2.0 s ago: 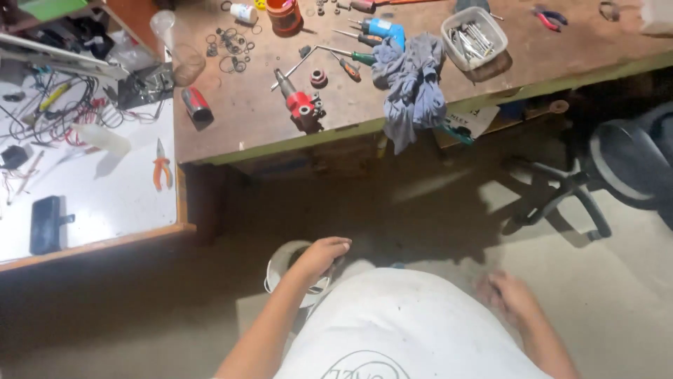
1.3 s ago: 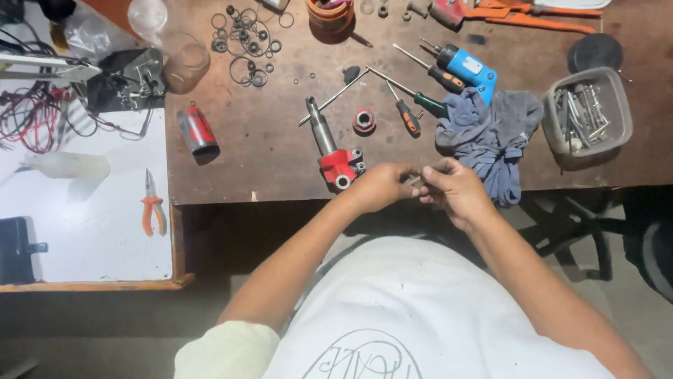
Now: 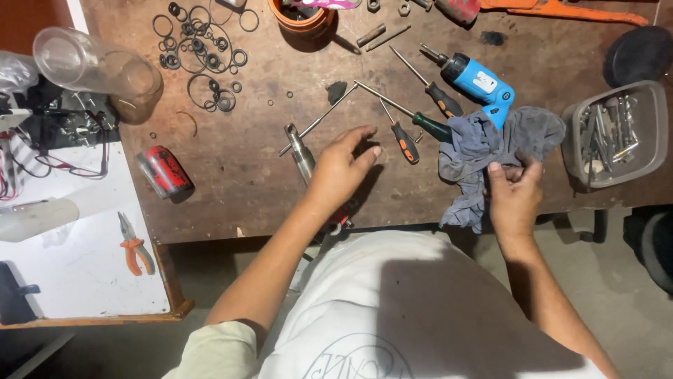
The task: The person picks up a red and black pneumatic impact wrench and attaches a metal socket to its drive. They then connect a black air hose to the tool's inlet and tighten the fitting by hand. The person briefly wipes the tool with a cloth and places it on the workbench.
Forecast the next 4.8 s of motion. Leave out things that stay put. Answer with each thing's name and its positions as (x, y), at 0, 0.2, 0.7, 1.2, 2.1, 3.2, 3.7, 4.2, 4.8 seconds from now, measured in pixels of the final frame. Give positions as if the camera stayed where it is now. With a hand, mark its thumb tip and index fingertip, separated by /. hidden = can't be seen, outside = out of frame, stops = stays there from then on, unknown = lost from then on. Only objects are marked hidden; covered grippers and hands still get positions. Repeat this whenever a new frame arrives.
red metal handle socket bracket: (459, 8) (459, 8) (459, 8) (459, 8) (473, 96) (482, 221) (488, 224) (482, 215) (458, 193)
blue-grey cloth rag: (492, 156) (492, 160) (511, 149) (511, 166) (498, 166) (530, 177) (516, 162) (501, 165) (501, 165)
left hand: (380, 150)/(374, 130) (410, 169)/(410, 152) (529, 138)/(531, 150) (509, 132)/(487, 132) (455, 111)/(451, 103) (469, 225)/(453, 219) (481, 223)/(470, 211) (474, 225)/(471, 216) (462, 209)/(445, 205)
right hand: (491, 166)/(512, 156) (503, 160)/(510, 158) (499, 180)/(496, 177) (504, 145)/(508, 129) (487, 155)/(498, 131) (518, 210)/(522, 197) (494, 205)/(496, 201) (502, 212)/(482, 182) (473, 189)/(458, 173)

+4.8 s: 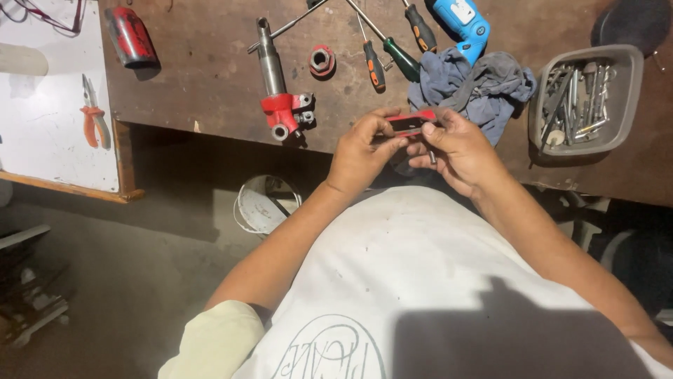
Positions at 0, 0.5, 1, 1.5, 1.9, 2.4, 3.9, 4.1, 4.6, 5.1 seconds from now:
red metal handle socket bracket: (408, 124) (375, 109) (343, 100) (314, 101) (306, 96) (362, 110) (423, 156) (422, 157) (417, 157) (411, 121)
blue-grey cloth rag: (471, 93) (471, 93) (471, 93) (471, 93) (471, 93) (471, 93) (471, 93) (471, 93) (471, 93) (465, 107)
short steel pivot pin: (431, 156) (425, 143) (450, 77) outside hidden hidden hidden hidden hidden hidden
left hand: (408, 143)/(393, 136) (366, 118)/(355, 118) (336, 107)/(331, 102) (310, 110)/(314, 110) (304, 106)/(311, 106) (345, 120)/(351, 99) (410, 175)/(410, 136) (406, 176)/(407, 139) (400, 177)/(404, 144) (412, 136)/(409, 109)
right hand: (425, 127)/(420, 116) (428, 114)/(403, 116) (439, 60)/(425, 58) outside outside (382, 119)/(381, 96) (426, 177)/(435, 133) (428, 173)/(436, 138) (419, 171)/(428, 142) (446, 139)/(460, 115)

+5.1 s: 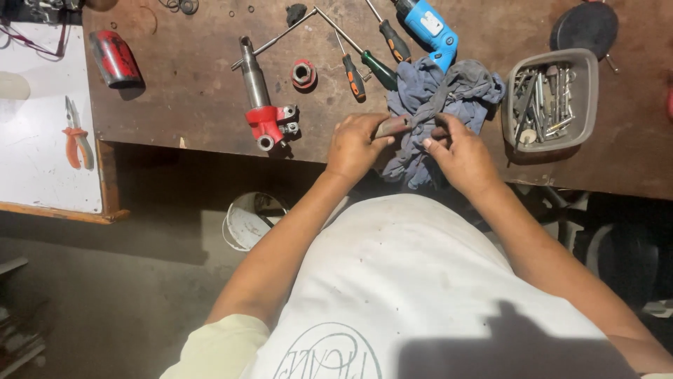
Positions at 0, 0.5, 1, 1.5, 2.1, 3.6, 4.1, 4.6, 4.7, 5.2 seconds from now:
red jack base with steel piston: (260, 106) (260, 106) (260, 106) (260, 106) (260, 106) (141, 102) (61, 111) (61, 111) (61, 111) (155, 105)
worn red and grey cylinder sleeve: (116, 60) (116, 60) (116, 60) (116, 60) (116, 60) (116, 60) (115, 58) (177, 61) (207, 82) (273, 82)
blue-grey cloth rag: (440, 111) (440, 113) (442, 113) (440, 110) (423, 117) (409, 100) (383, 103) stops
left hand: (393, 142)/(388, 116) (379, 136)/(375, 106) (292, 214)/(282, 206) (279, 215)/(273, 211) (248, 219)/(251, 213) (197, 126)/(199, 111) (138, 65)/(124, 73) (174, 91)/(179, 57) (200, 105)/(200, 75) (204, 129)/(177, 122)
right hand: (425, 143)/(436, 120) (431, 144)/(439, 118) (428, 141)/(434, 116) (430, 134)/(439, 113) (419, 152)/(445, 122) (430, 152)/(461, 144) (447, 143)/(463, 142) (215, 73)/(230, 44) (214, 82)/(225, 60) (278, 86)/(291, 67)

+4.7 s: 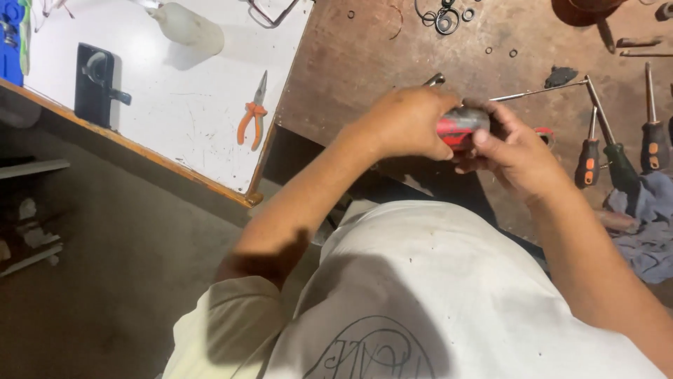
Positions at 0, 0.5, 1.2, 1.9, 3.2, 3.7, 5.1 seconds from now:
red jack base with steel piston: (433, 82) (377, 127) (386, 148) (390, 152) (382, 148) (390, 162) (420, 148)
worn red and grey cylinder sleeve: (459, 128) (494, 135) (485, 137) (431, 151) (419, 147) (409, 164) (439, 151)
left hand: (450, 155)/(451, 117) (390, 152)/(359, 131) (390, 178)/(383, 135) (402, 181)/(403, 130) (400, 176)/(399, 128) (417, 183)/(413, 132) (444, 159)/(430, 126)
right hand: (478, 137)/(476, 106) (507, 145)/(516, 124) (501, 159)/(508, 117) (446, 180)/(455, 140) (469, 177)/(455, 131) (447, 176)/(456, 169) (487, 174)/(489, 150)

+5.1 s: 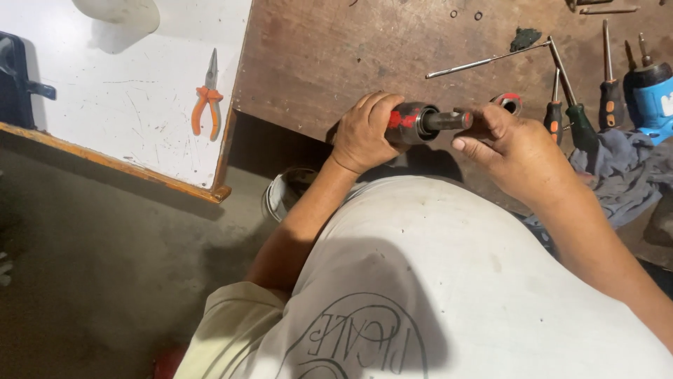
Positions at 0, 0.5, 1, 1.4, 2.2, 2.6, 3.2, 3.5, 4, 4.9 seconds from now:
red jack base with steel piston: (391, 122) (385, 125) (387, 119) (389, 120) (397, 120) (398, 120) (400, 118) stops
worn red and grey cylinder sleeve: (410, 123) (393, 125) (399, 118) (414, 113) (422, 114) (423, 113) (427, 110) stops
red hex cap nut: (507, 104) (507, 104) (506, 106) (469, 110) (450, 115) (450, 114) (445, 110) (457, 105) (463, 108) (467, 104)
left hand: (416, 131)/(399, 97) (402, 129)/(389, 101) (406, 125)/(395, 96) (412, 123)/(404, 91) (425, 122)/(409, 89) (422, 120)/(408, 89) (425, 120)/(410, 88) (427, 119)/(412, 88) (419, 116)/(409, 93) (419, 114)/(409, 91)
right hand: (461, 143)/(461, 118) (502, 171)/(517, 164) (496, 124)/(516, 95) (483, 139)/(486, 77) (472, 125)/(455, 90) (470, 135)/(460, 81) (444, 127)/(471, 88) (454, 123)/(477, 84) (479, 135)/(473, 77) (501, 114)/(515, 81)

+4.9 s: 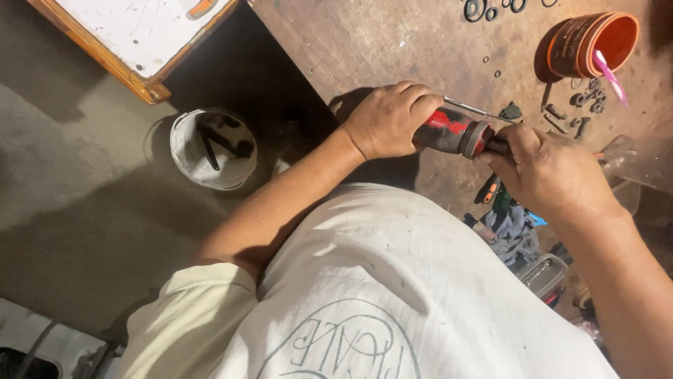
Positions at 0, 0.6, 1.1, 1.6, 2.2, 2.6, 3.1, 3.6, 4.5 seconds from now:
red jack base with steel piston: (415, 124) (381, 105) (405, 130) (400, 128) (376, 119) (372, 121) (380, 119) (381, 119) (354, 95)
worn red and grey cylinder sleeve: (442, 131) (450, 136) (412, 123) (403, 126) (374, 116) (365, 119) (373, 113) (379, 119) (352, 71)
red hex cap nut: (476, 140) (481, 139) (422, 129) (407, 123) (376, 116) (373, 119) (381, 115) (381, 118) (364, 65)
left hand: (429, 127)/(437, 101) (462, 155)/(478, 117) (408, 155)/(443, 77) (404, 136)/(415, 109) (379, 131)/(383, 105) (385, 133)/(386, 106) (390, 132)/(391, 107) (389, 129)/(388, 105) (376, 98)/(367, 39)
right hand: (493, 161)/(516, 141) (476, 167)/(498, 115) (404, 153)/(435, 95) (384, 152)/(398, 89) (349, 144)/(374, 86) (340, 140)/(370, 86) (349, 149)/(373, 79) (360, 149)/(369, 82) (319, 99)/(333, 48)

